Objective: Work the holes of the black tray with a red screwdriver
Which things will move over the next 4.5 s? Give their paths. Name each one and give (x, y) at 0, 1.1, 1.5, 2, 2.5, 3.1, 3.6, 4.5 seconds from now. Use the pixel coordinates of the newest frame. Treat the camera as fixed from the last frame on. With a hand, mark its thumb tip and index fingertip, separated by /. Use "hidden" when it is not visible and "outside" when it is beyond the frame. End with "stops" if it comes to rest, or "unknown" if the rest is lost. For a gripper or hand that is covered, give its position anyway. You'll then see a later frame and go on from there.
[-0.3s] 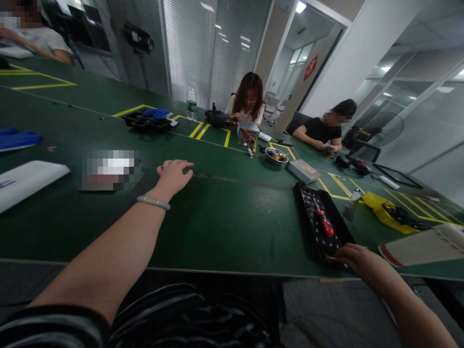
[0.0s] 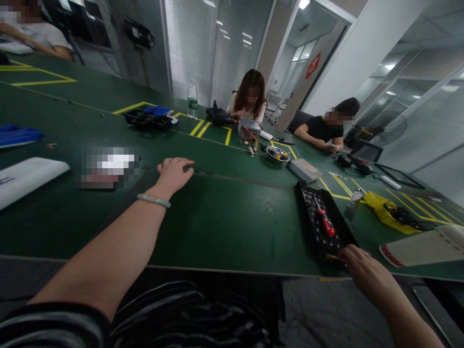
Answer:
black plastic tray: (324, 222) (323, 223) (319, 223) (237, 205) (229, 203) stops
small yellow circuit board with ports: (331, 257) (331, 257) (331, 257) (331, 257) (331, 257) (238, 216) (240, 212) (232, 213)
left hand: (192, 168)/(193, 163) (194, 170)/(189, 165) (198, 172)/(193, 166) (212, 173)/(214, 168) (216, 178)/(214, 168) (232, 204)/(237, 202) (234, 219)/(234, 213) (228, 215)/(234, 208)
right hand: (345, 260)/(337, 261) (344, 236)/(351, 233) (331, 232)/(336, 230) (256, 210)/(261, 212) (221, 227)/(218, 226) (243, 207)/(240, 207) (245, 209)/(243, 209) (240, 205)/(237, 206)

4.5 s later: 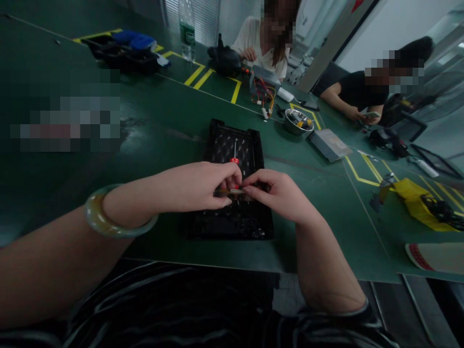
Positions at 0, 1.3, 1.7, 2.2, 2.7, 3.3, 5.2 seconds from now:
red and black screwdriver: (235, 166) (235, 166) (235, 166) (235, 166) (235, 166) (232, 172) (316, 169)
small yellow circuit board with ports: (235, 192) (217, 234) (218, 230) (215, 233) (214, 233) (223, 233) (223, 233)
left hand: (229, 198)/(237, 189) (228, 155)/(232, 148) (228, 156)/(233, 149) (228, 156)/(234, 149) (228, 156)/(234, 149) (224, 145)/(228, 131) (225, 199)/(226, 193)
right hand: (246, 187)/(241, 187) (227, 225)/(230, 229) (228, 225)/(230, 228) (225, 227)/(225, 230) (223, 230)/(214, 230) (240, 182)/(223, 178) (348, 165)/(327, 151)

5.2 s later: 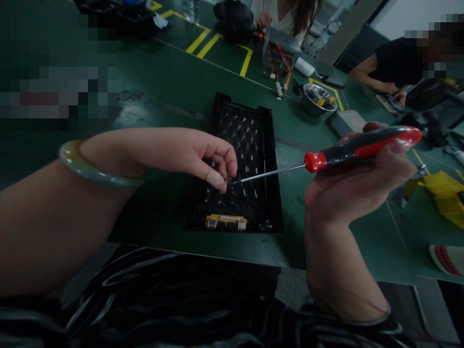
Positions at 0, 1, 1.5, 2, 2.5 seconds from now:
red and black screwdriver: (348, 153) (336, 161) (334, 161) (333, 169) (310, 175)
left hand: (229, 186)/(230, 179) (210, 211)/(205, 212) (210, 211)/(204, 210) (216, 200)/(208, 201) (210, 202)/(207, 204)
right hand: (401, 148)/(367, 128) (365, 158)/(355, 135) (361, 159)/(355, 135) (355, 170)/(346, 142) (316, 187)/(316, 149)

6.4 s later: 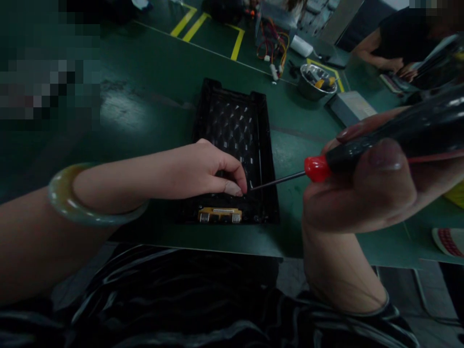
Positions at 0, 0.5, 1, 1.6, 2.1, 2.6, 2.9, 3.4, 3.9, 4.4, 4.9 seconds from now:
red and black screwdriver: hidden hidden (385, 129) (375, 136) (368, 140) (343, 146) (325, 157) (333, 162) (323, 179) (327, 160) (394, 135)
left hand: (239, 190)/(241, 194) (241, 199)/(239, 204) (241, 200)/(236, 205) (243, 198)/(238, 201) (240, 200)/(236, 204) (240, 200)/(237, 205) (241, 203)/(242, 203) (238, 206)/(238, 207) (238, 207)/(241, 207) stops

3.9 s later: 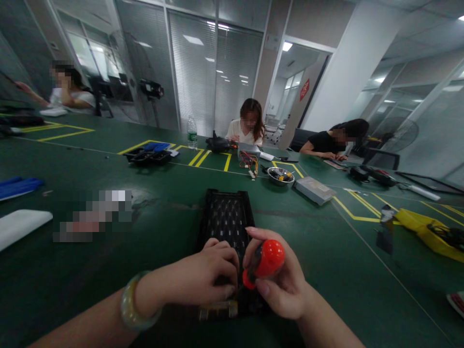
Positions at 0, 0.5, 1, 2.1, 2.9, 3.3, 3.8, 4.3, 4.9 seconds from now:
red and black screwdriver: (262, 264) (266, 252) (295, 233) (281, 219) (290, 219) (296, 220) (296, 222) (295, 222) (299, 228)
left hand: (234, 296)/(236, 296) (231, 295)/(233, 298) (234, 295)/(237, 299) (227, 256)/(235, 240) (235, 249)/(234, 246) (237, 258)/(233, 255) (241, 295)/(239, 301) (241, 293)/(236, 297) (244, 293)/(234, 294)
right hand: (251, 289)/(250, 232) (248, 268)/(261, 210) (289, 224)/(297, 204) (277, 208)/(284, 205) (293, 205)/(291, 206) (298, 207)/(298, 204) (292, 211)/(295, 205) (289, 212)/(291, 205) (295, 217)/(294, 207)

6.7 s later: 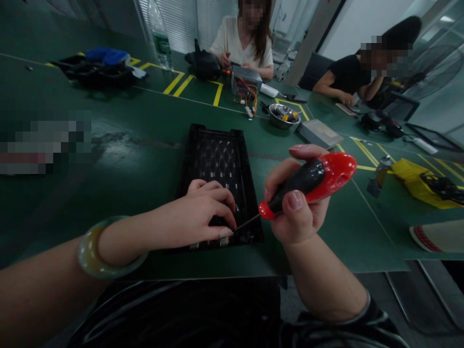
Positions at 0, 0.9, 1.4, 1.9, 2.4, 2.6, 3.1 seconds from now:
red and black screwdriver: (303, 187) (288, 186) (284, 182) (290, 160) (294, 145) (247, 157) (225, 182)
left hand: (232, 233)/(233, 234) (235, 236)/(234, 233) (235, 236)/(234, 233) (235, 236)/(234, 233) (229, 195)/(223, 201) (209, 162)/(208, 164) (205, 164)/(198, 148)
right hand: (291, 194)/(290, 155) (289, 225)/(270, 161) (287, 197)/(283, 150) unknown

